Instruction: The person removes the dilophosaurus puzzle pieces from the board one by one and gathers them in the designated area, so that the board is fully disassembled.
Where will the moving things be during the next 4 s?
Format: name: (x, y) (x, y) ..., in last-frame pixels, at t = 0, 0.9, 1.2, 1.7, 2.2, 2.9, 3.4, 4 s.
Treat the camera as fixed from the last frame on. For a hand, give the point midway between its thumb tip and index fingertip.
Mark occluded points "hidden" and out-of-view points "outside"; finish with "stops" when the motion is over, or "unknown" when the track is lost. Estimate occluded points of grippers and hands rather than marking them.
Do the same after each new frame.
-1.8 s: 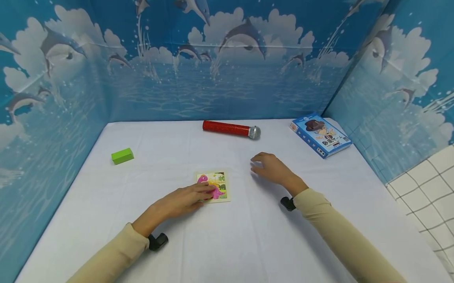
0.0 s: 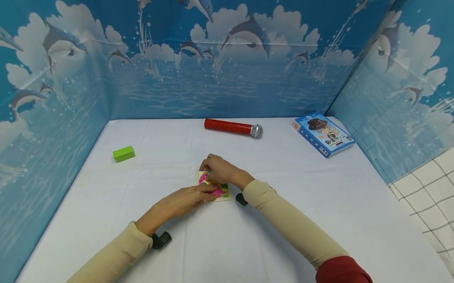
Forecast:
pink dinosaur head puzzle piece: (204, 177) (225, 171) (243, 171) stops
right hand: (210, 176) (231, 166) (248, 167) (248, 168) (244, 165) (222, 176) (222, 176) (227, 169)

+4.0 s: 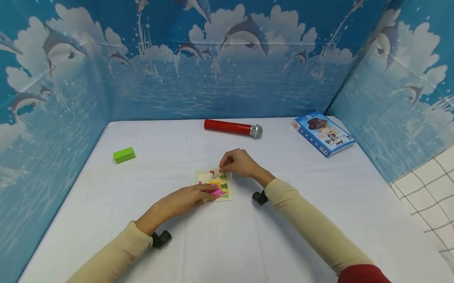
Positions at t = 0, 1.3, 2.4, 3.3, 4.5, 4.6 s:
pale puzzle piece with pink spot: (216, 172) (258, 171) hidden hidden (262, 173) (262, 173)
pale corner puzzle piece with dark leaves: (223, 176) (223, 176) (224, 177) (225, 174) (274, 171) (275, 171)
right hand: (227, 170) (266, 166) (231, 180) (234, 172) (283, 167) (282, 167)

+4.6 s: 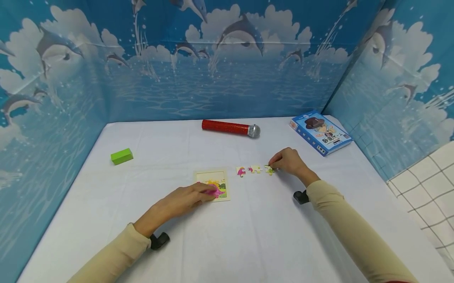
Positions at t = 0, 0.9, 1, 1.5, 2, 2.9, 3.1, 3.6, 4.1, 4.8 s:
pink and green dinosaur neck puzzle piece: (198, 182) (198, 182) (198, 182) (202, 185) (201, 186) (238, 184) (243, 185) stops
right hand: (277, 165) (234, 171) (225, 175) (211, 183) (211, 183) (246, 179) (251, 180) (252, 181) (235, 176) (219, 182)

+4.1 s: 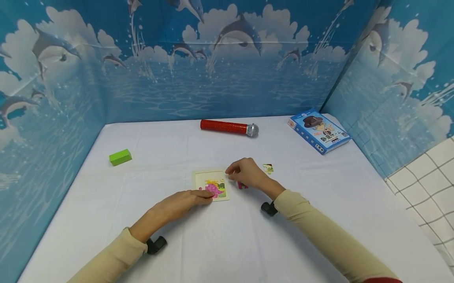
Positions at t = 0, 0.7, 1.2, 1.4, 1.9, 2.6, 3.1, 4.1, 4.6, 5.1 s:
pink and yellow dinosaur back puzzle piece: (211, 186) (210, 184) (210, 184) (218, 182) (258, 184) (260, 184) hidden hidden hidden hidden
right hand: (234, 175) (218, 182) (218, 178) (227, 176) (266, 176) (266, 177) (235, 179) (229, 181) stops

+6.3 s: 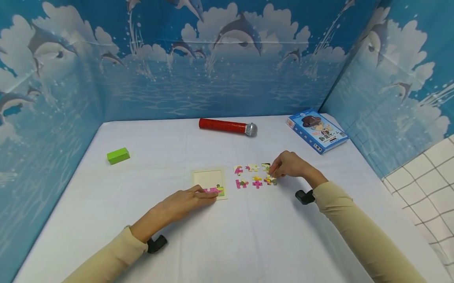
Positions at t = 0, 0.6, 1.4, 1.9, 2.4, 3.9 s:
left hand: (212, 202) (207, 204) (200, 202) (204, 187) unknown
right hand: (279, 175) (274, 171) (220, 190) (207, 193) (208, 192) (208, 190)

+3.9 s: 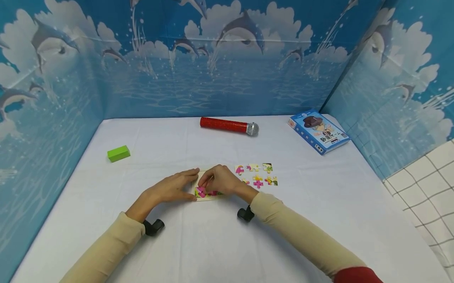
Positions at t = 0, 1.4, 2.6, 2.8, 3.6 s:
pink and green corner puzzle piece: (201, 192) (244, 197) stops
pink dinosaur belly puzzle piece: (211, 193) (211, 193) (209, 192) (210, 191) (259, 196)
right hand: (209, 189) (249, 189) (218, 189) (218, 189) (265, 191)

